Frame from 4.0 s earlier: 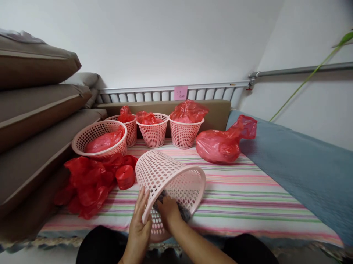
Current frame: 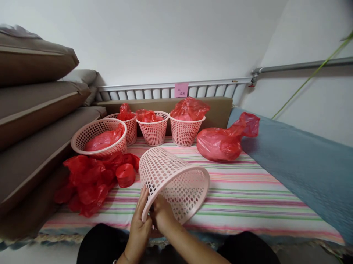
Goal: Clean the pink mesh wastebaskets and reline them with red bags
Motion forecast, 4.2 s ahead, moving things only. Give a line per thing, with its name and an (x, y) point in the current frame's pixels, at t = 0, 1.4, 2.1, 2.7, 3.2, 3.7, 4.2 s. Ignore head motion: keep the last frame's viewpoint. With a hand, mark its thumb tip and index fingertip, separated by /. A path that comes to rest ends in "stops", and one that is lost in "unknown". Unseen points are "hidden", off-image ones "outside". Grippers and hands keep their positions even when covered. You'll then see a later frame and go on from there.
pink mesh wastebasket: (172, 186) (180, 184) (179, 187) (175, 184) (174, 184) (173, 186) (172, 187)
gray cleaning cloth: hidden (183, 207) (183, 208) (183, 209) (158, 215) (180, 209) hidden
left hand: (149, 216)/(149, 190) (156, 213)/(150, 189) (152, 208)/(158, 183) (152, 206)/(162, 179) (151, 208)/(155, 182) (150, 205)/(154, 178) (150, 208)/(158, 180)

